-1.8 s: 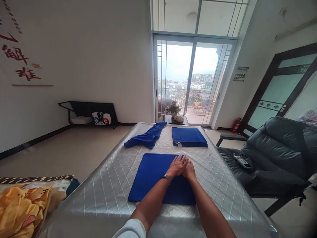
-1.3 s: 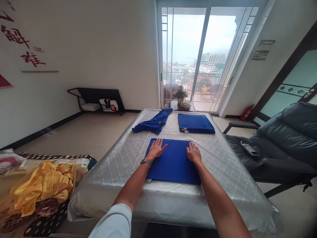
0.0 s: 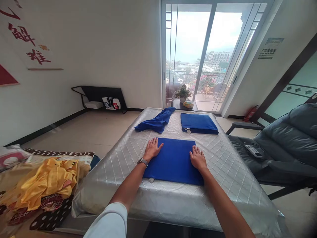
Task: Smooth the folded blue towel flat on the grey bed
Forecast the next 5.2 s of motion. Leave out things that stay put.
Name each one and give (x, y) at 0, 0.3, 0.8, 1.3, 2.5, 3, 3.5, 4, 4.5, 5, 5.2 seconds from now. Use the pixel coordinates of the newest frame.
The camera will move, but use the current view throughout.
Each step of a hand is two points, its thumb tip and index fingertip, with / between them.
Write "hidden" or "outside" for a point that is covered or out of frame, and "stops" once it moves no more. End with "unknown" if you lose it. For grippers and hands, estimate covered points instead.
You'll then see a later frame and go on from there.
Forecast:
left hand: (162, 144)/(157, 138) (185, 147)/(181, 141) (181, 150)/(177, 144) (162, 152)/(157, 146) (199, 176)/(198, 163) (158, 169)/(153, 158) (158, 171)/(153, 158) (159, 170)/(152, 158) (176, 164)/(170, 153) (185, 158)/(182, 150) (166, 152)/(162, 145)
right hand: (191, 153)/(193, 147) (191, 153)/(194, 147) (191, 153)/(193, 147) (192, 153)/(194, 146) (195, 175)/(194, 165) (193, 173)/(196, 164) (196, 169)/(199, 160) (192, 162)/(195, 155) stops

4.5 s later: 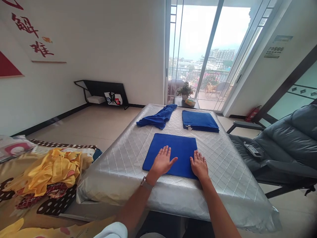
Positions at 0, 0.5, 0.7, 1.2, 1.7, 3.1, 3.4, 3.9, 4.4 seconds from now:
left hand: (176, 158)/(171, 148) (185, 153)/(183, 145) (166, 147)/(163, 141) (162, 147)/(156, 140) (161, 147)/(156, 140) (162, 140)/(157, 135) (161, 140)/(155, 135) (159, 139)/(154, 135) (197, 145)/(195, 140)
right hand: (191, 158)/(195, 151) (192, 158)/(195, 151) (192, 158)/(195, 151) (192, 156)/(195, 150) (190, 147)/(194, 142) (190, 147)/(194, 142) (191, 144)/(194, 140) (190, 142)/(193, 138) (192, 144)/(192, 138)

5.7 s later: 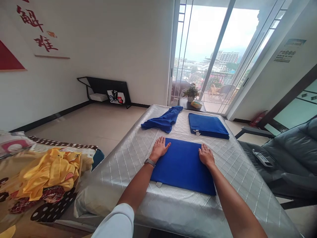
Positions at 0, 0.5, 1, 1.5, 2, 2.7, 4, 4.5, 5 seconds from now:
left hand: (170, 143)/(164, 137) (170, 143)/(164, 137) (170, 144)/(164, 137) (208, 155)/(205, 148) (191, 151)/(187, 144) (174, 145)/(169, 138) unknown
right hand: (200, 149)/(202, 144) (198, 153)/(202, 148) (199, 154)/(202, 148) (200, 157)/(201, 149) (200, 154)/(202, 148) stops

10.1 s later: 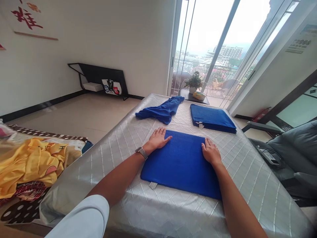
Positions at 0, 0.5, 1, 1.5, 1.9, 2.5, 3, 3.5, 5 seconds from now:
left hand: (172, 136)/(166, 129) (172, 137)/(166, 129) (202, 157)/(199, 144) (195, 145)/(191, 137) (170, 137)/(166, 130) (171, 137)/(165, 130) (171, 138)/(166, 130) (170, 138)/(166, 130) (178, 138)/(175, 131)

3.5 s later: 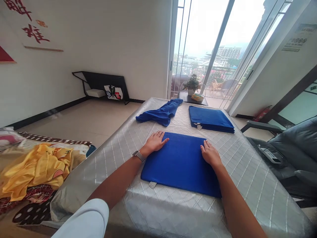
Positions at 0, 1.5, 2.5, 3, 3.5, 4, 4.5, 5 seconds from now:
left hand: (169, 139)/(165, 132) (177, 139)/(173, 133) (172, 138)/(167, 131) (169, 135)/(163, 129) (213, 149)/(212, 143) (174, 138)/(170, 132) (169, 138)/(163, 131) (169, 138)/(163, 131)

